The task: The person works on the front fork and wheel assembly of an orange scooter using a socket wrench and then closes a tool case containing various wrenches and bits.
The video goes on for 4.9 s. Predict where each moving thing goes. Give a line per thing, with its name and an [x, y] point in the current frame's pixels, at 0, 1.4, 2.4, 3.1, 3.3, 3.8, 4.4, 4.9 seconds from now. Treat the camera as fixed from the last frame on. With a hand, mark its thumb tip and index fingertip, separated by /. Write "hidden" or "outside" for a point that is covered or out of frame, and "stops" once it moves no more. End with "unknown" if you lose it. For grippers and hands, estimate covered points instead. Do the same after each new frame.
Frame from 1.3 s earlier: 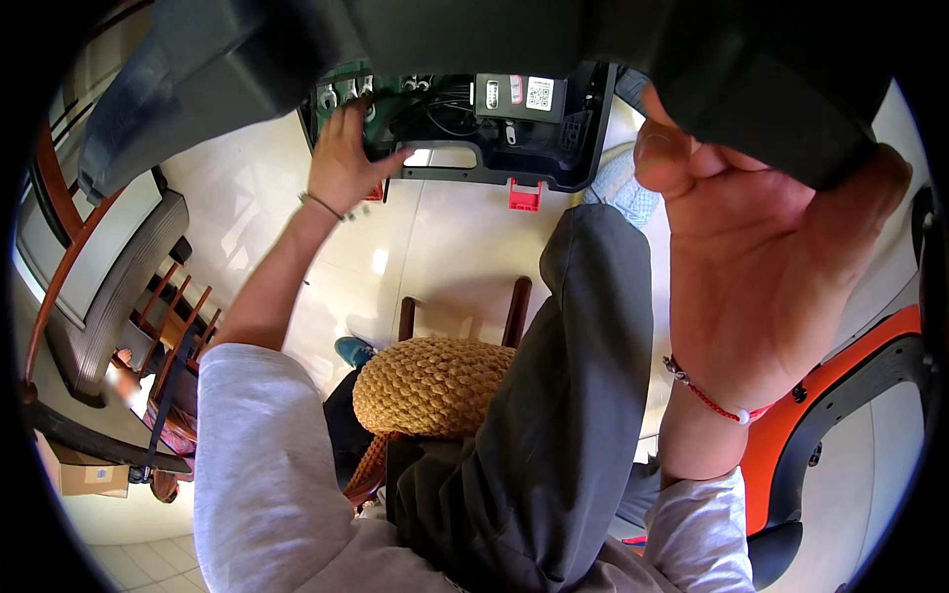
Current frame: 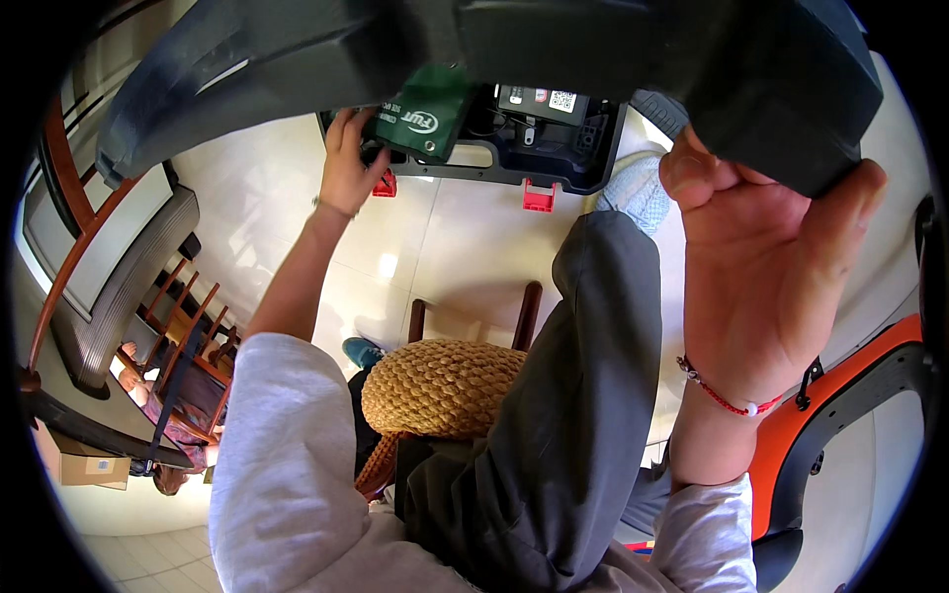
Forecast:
large black tool case with red latches: hidden [474, 103] [462, 82] [459, 86] [461, 86] [465, 89] [496, 92] [489, 93]
left hand: [378, 146]/[370, 109] [451, 175]/[441, 141] [350, 182]/[375, 178] [355, 190]/[360, 185] [357, 188]/[370, 179] [358, 188]/[375, 170] [368, 203]/[388, 179] [404, 193]/[411, 174]

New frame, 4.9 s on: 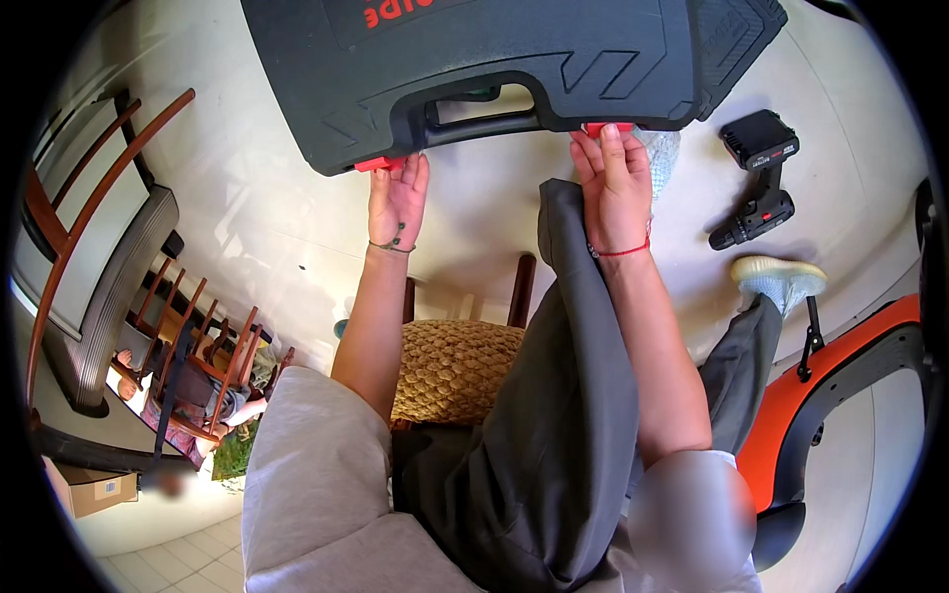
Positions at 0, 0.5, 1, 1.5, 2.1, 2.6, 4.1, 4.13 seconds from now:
large black tool case with red latches: [472, 56] [468, 54] [467, 56] [468, 59] [460, 45] [454, 45] [450, 30] [450, 30]
left hand: [383, 169]/[390, 148] [384, 157]/[386, 141] [370, 154]/[383, 146] [368, 160]/[381, 150] [339, 133]/[370, 106] [305, 134]/[360, 109] [319, 139]/[353, 134] [327, 167]/[356, 158]
right hand: [612, 129]/[607, 130] [606, 125]/[600, 125] [606, 126]/[599, 128] [604, 126]/[598, 128] [585, 110]/[580, 115] [574, 106]/[570, 113] [633, 196]/[625, 170] [646, 233]/[642, 200]

